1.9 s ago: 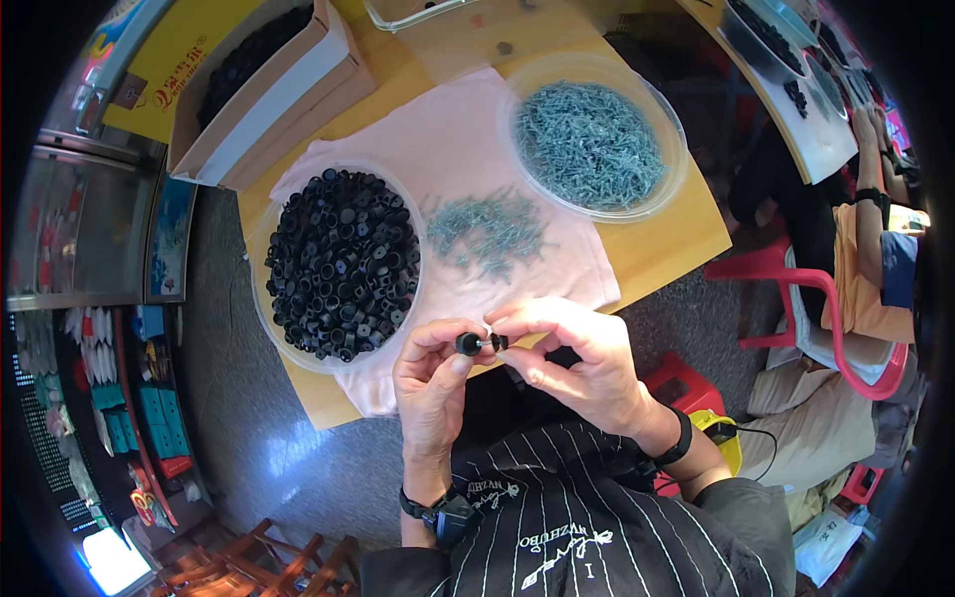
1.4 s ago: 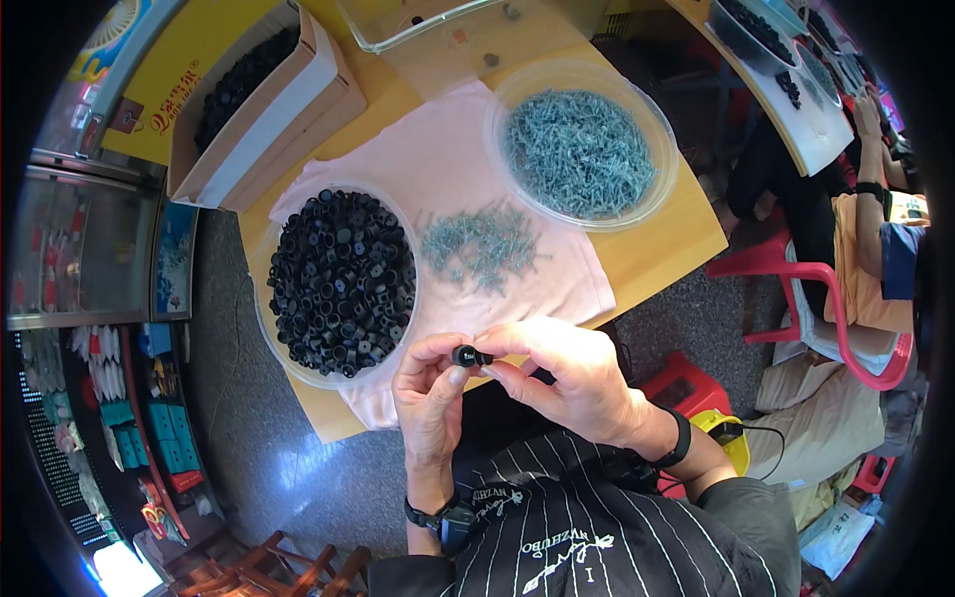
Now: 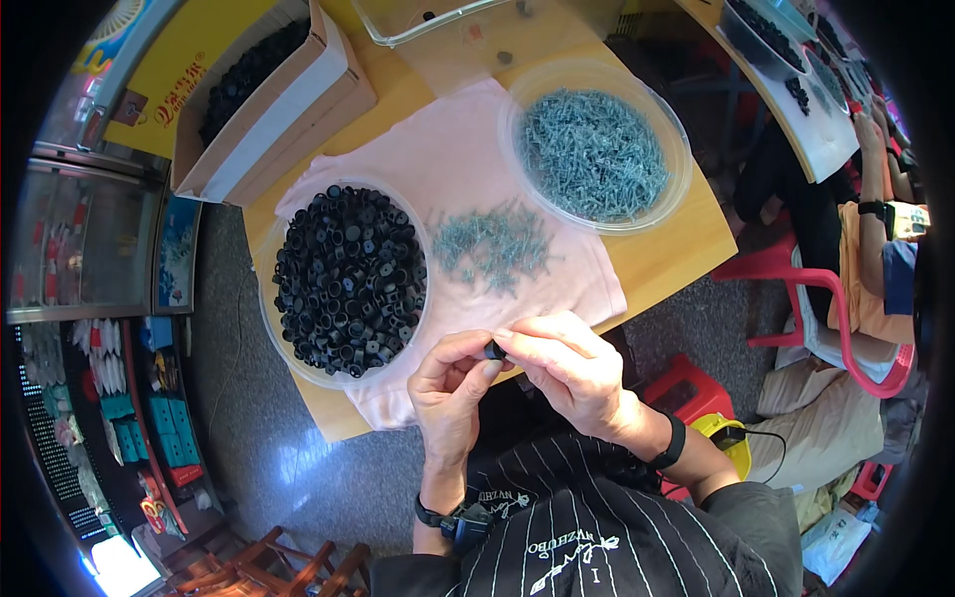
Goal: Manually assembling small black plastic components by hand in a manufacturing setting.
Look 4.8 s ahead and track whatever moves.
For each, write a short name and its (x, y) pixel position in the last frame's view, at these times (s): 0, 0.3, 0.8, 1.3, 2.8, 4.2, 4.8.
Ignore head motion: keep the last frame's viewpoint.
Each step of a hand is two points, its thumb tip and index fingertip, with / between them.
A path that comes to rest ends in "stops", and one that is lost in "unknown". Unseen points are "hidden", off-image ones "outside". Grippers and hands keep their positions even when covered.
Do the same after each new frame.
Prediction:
black plastic cap: (492, 351) (497, 353) (509, 345) (504, 331) outside hidden hidden
left hand: (493, 366)/(480, 340) (497, 371)/(483, 346) (509, 359)/(494, 343) (503, 347)/(493, 333) (371, 343)/(366, 330) (405, 274)/(401, 268) (502, 312)/(496, 291)
right hand: (520, 362)/(503, 332) (517, 364)/(502, 329) (520, 350)/(508, 321) (521, 340)/(507, 314) outside (507, 318)/(496, 304) (546, 316)/(545, 287)

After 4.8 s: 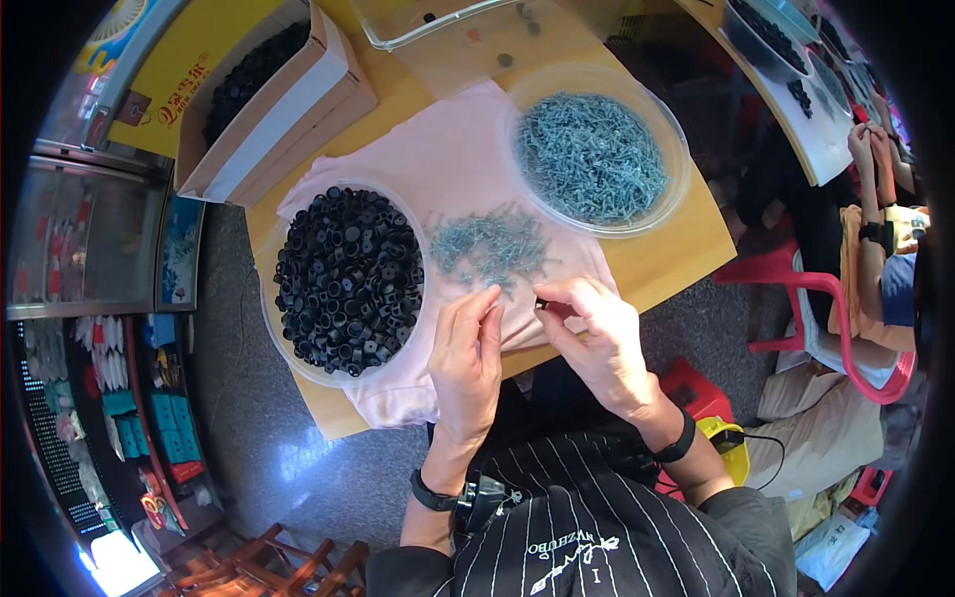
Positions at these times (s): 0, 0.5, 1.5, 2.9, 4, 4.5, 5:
small black plastic insert: (540, 304) (538, 308) (529, 312) (520, 336) (535, 303) stops
left hand: (500, 314)/(494, 293) (485, 298)/(482, 284) (498, 341)/(492, 335) (501, 358)/(496, 353) (393, 354)/(378, 337) (374, 351)/(360, 331) (356, 327)/(354, 314)
right hand: (543, 319)/(543, 289) (547, 319)/(544, 295) (542, 326)/(539, 301) (532, 336)/(516, 325) (544, 311)/(537, 296) stops

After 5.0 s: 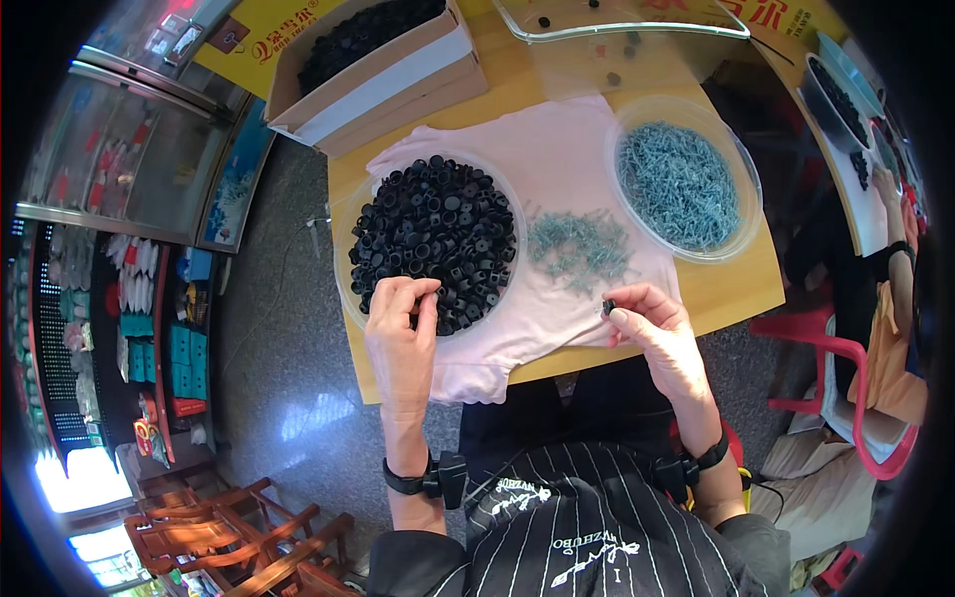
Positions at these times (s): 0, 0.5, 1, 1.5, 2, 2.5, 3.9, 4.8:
small black plastic insert: (607, 306) (564, 363) (595, 344) (592, 330) (604, 323) (582, 345) hidden hidden
black plastic cap: hidden (541, 305) (553, 322) (555, 333) (572, 339) (556, 341) (564, 340) (574, 332)
left hand: (429, 296)/(431, 282) (533, 314)/(527, 287) (549, 337)/(551, 305) (554, 350)/(548, 320) (567, 358)/(561, 325) (545, 354)/(551, 326) (554, 355)/(552, 326) (570, 351)/(558, 325)
right hand: (616, 315)/(609, 299) (563, 378)/(565, 348) (600, 361)/(596, 333) (602, 340)/(596, 319) (618, 330)/(601, 311) (589, 361)/(589, 331) (584, 358)/(585, 329) (585, 353)/(590, 313)

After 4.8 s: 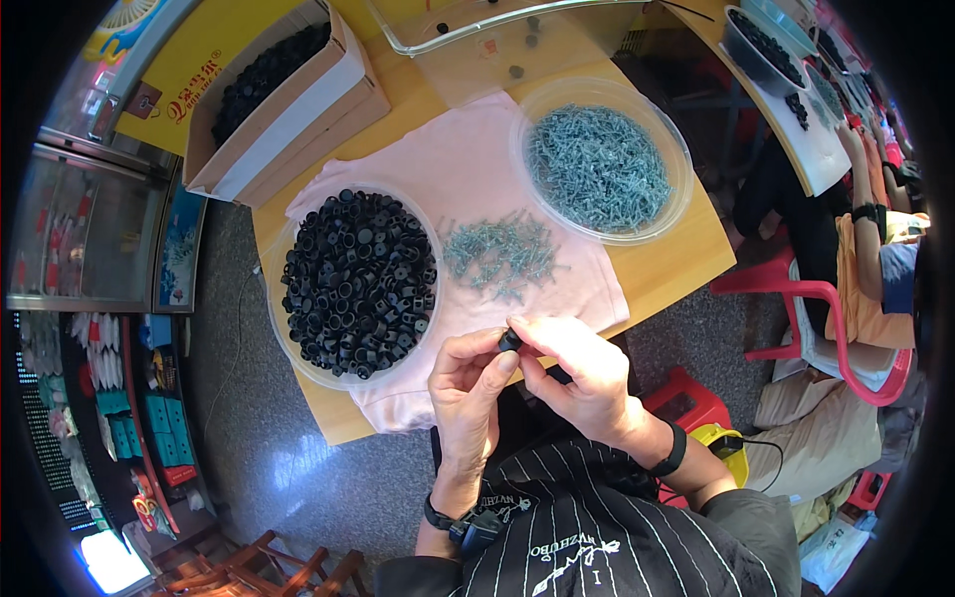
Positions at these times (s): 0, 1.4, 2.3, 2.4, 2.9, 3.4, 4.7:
black plastic cap: (509, 342) (504, 329) (512, 327) (509, 325) (505, 324) (498, 326) hidden
left hand: (509, 361)/(492, 338) (501, 349)/(486, 335) (512, 348)/(496, 336) (508, 343)/(493, 333) (506, 337)/(493, 328) (491, 342)/(484, 333) (406, 290)/(399, 270)
right hand: (526, 360)/(518, 322) (514, 349)/(510, 310) (531, 342)/(523, 318) (530, 344)/(519, 314) (518, 342)/(512, 312) (515, 341)/(510, 310) (508, 158)/(492, 125)

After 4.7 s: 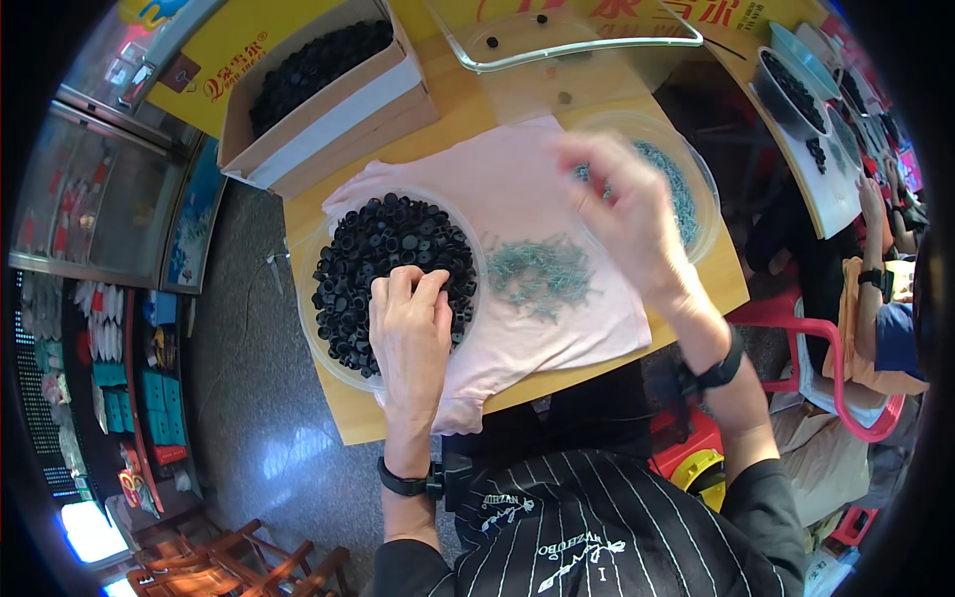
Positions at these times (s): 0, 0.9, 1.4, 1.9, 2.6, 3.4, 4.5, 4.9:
small black plastic insert: hidden (505, 325) (571, 340) (584, 333) (572, 345) (560, 350) (558, 339) (556, 337)
left hand: (445, 298)/(440, 277) (511, 341)/(507, 319) (559, 352)/(568, 327) (536, 325)/(540, 314) (552, 356)/(547, 341) (547, 362)/(543, 349) (431, 299)/(423, 281) (421, 319)/(418, 291)
right hand: (566, 185)/(556, 152) (541, 327)/(518, 319) (587, 344)/(565, 338) (590, 348)/(590, 327) (587, 348)/(565, 338) (576, 353)/(553, 343) (567, 348)/(556, 334) (566, 346)/(554, 332)

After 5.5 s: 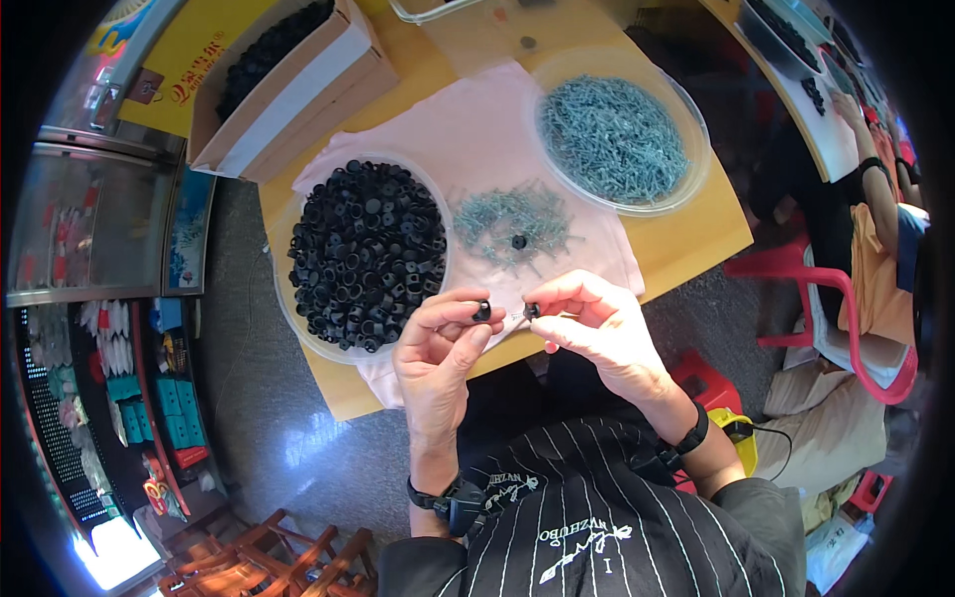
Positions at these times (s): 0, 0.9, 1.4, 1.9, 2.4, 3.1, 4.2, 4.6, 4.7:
small black plastic insert: (531, 310) (546, 313) (516, 335) (510, 338) hidden hidden hidden hidden hidden
black plastic cap: (482, 310) (507, 329) (484, 334) (486, 336) (497, 332) (511, 327) (525, 314) stops
left hand: (481, 330)/(465, 302) (506, 345)/(493, 318) (483, 348)/(472, 320) (484, 354)/(468, 324) (494, 351)/(475, 321) (511, 347)/(494, 321) (522, 334)/(507, 320) stops
right hand: (546, 326)/(535, 296) (563, 321)/(542, 301) (526, 353)/(519, 315) (519, 356)/(512, 317) (526, 350)/(518, 320) (535, 341)/(529, 311) (541, 328)/(540, 298) stops

